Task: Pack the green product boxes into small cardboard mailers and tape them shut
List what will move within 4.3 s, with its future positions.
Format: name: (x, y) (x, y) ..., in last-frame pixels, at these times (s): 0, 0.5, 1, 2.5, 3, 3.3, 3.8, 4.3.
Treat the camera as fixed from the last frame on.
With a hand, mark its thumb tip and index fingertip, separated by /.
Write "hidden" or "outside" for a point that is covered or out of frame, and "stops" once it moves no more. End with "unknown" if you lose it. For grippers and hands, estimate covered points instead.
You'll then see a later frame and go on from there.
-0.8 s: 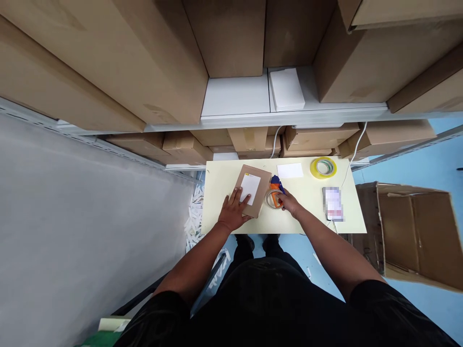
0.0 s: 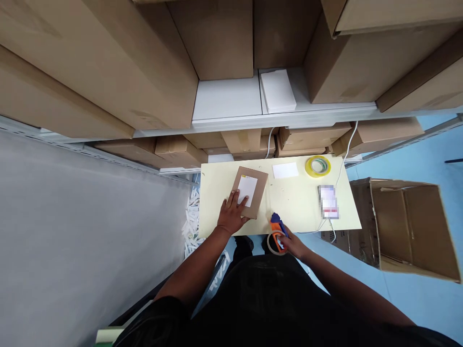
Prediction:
small brown cardboard mailer: (248, 192) (249, 191) (254, 195) (252, 202) (249, 203) (249, 201) (255, 201) (257, 204)
blue and orange tape dispenser: (277, 235) (274, 247) (271, 237) hidden (231, 94) stops
left hand: (249, 217)/(246, 197) (252, 216)/(248, 195) (258, 222)/(254, 200) (257, 228)/(254, 203) (246, 219)/(246, 204) (237, 199)/(235, 185) (236, 200)/(234, 190) (240, 185)/(240, 192)
right hand: (279, 233)/(277, 221) (276, 251)/(277, 232) (271, 241)/(263, 229) unknown

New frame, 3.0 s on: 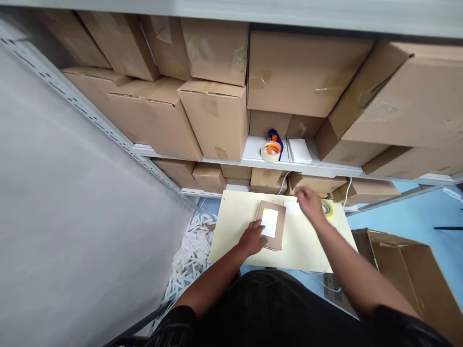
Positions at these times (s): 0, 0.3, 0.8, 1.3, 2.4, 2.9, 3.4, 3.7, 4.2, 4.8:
small brown cardboard mailer: (271, 225) (268, 224) (271, 227) (274, 229) (276, 231) (276, 231) (276, 229) (277, 227) (278, 227) (282, 227)
left hand: (266, 240)/(266, 226) (259, 221)/(257, 209) (257, 222)/(256, 214) (263, 209)/(261, 216) (258, 235)/(254, 232) (260, 234)/(255, 232) (264, 230)/(258, 232) (264, 228)/(260, 229) (265, 229)/(259, 229) (285, 207)/(282, 210)
right hand: (295, 191)/(293, 194) (283, 250)/(279, 258) (294, 230)/(289, 238) (297, 215)/(293, 224) (297, 239)/(295, 238) (298, 238)/(296, 239) (300, 236)/(299, 237) (302, 234)/(300, 234) (301, 234)/(300, 235) (313, 226)/(308, 232)

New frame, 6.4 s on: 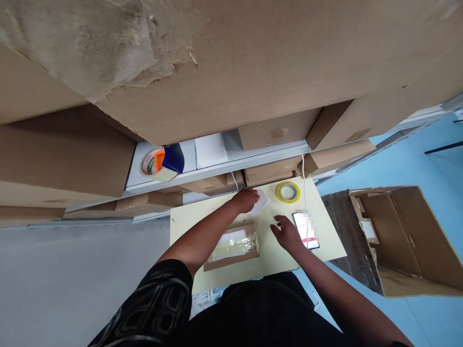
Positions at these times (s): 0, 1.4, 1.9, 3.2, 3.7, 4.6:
white shipping label: (259, 201) (276, 205) (277, 208) (228, 236) (215, 252) (226, 296)
left hand: (251, 203)/(255, 205) (265, 209)/(271, 202) (263, 209)/(270, 202) (182, 263)/(190, 261) (132, 316)/(146, 312) (149, 319)/(173, 317)
right hand: (272, 224)/(272, 219) (282, 206)/(281, 213) (286, 212)/(285, 220) (215, 281)/(220, 258) (169, 298)/(188, 267) (164, 344)/(169, 318)

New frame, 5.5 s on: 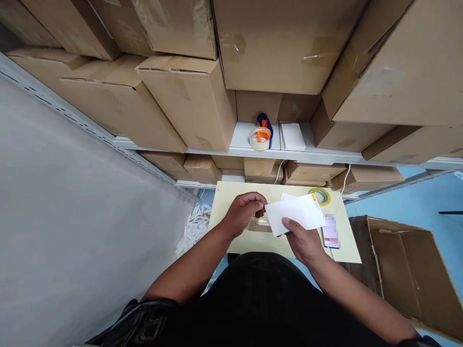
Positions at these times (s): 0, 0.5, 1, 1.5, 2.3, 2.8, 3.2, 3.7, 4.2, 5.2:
small brown cardboard mailer: (260, 224) (260, 224) (260, 224) (260, 224) (260, 224) (260, 224) (260, 224) (260, 224) (260, 224) (272, 220)
white shipping label: (295, 214) (297, 221) (287, 217) (269, 210) (271, 212) (283, 205) (271, 209) (270, 210) (281, 212) (275, 217)
white label backing paper: hidden hidden hidden hidden (246, 217) (187, 229) (170, 212) hidden hidden hidden
left hand: (264, 205)/(266, 207) (269, 213)/(268, 218) (271, 216)/(269, 220) (266, 215)/(268, 217) (235, 215)/(236, 216) (184, 226)/(183, 230) (172, 220)/(169, 219) (257, 225)/(251, 218) (271, 226)/(272, 229) (260, 221)/(260, 227)
right hand: (285, 217)/(284, 203) (289, 222)/(287, 207) (283, 219)/(274, 219) (269, 220)/(270, 219) (288, 201)/(287, 206) (287, 202)/(288, 206) (281, 204)/(281, 210) (279, 206)/(278, 211) (285, 215)/(282, 220) (292, 223)/(290, 229)

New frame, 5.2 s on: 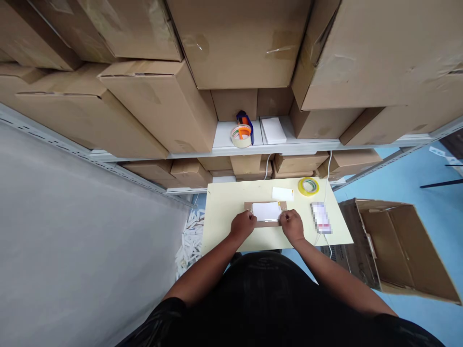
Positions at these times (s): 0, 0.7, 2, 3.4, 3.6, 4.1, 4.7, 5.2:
small brown cardboard mailer: (265, 215) (267, 213) (443, 232) hidden hidden hidden hidden hidden
white shipping label: (266, 211) (266, 210) (431, 220) hidden hidden hidden hidden hidden
left hand: (252, 217)/(253, 223) (253, 214)/(247, 212) (398, 209)/(383, 197) (392, 221)/(381, 222) (351, 223)/(344, 224) (289, 254)/(289, 251) outside outside
right hand: (283, 215)/(282, 220) (282, 212)/(286, 215) outside/(457, 246) (456, 248)/(438, 252) (413, 234)/(399, 238) (341, 216)/(335, 219) (291, 274)/(288, 270) outside

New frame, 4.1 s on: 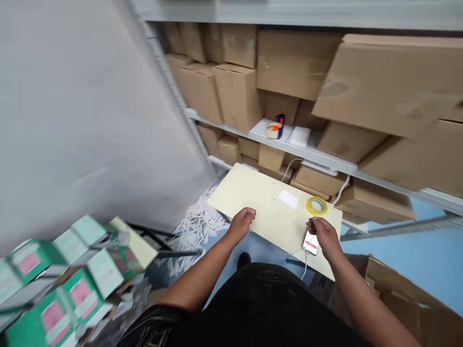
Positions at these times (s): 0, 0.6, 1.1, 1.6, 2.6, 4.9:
green product box: (105, 273) (105, 273) (105, 273) (105, 273) (92, 282) (241, 190)
left hand: (254, 211)/(256, 214) (183, 267)/(192, 264) (89, 328)/(103, 315) (92, 305)/(96, 301) (99, 299)/(96, 291) (241, 186)/(244, 190)
right hand: (313, 217)/(309, 221) (247, 224)/(248, 227) (168, 263)/(176, 265) (127, 260)/(135, 262) (97, 286)/(109, 282) unknown

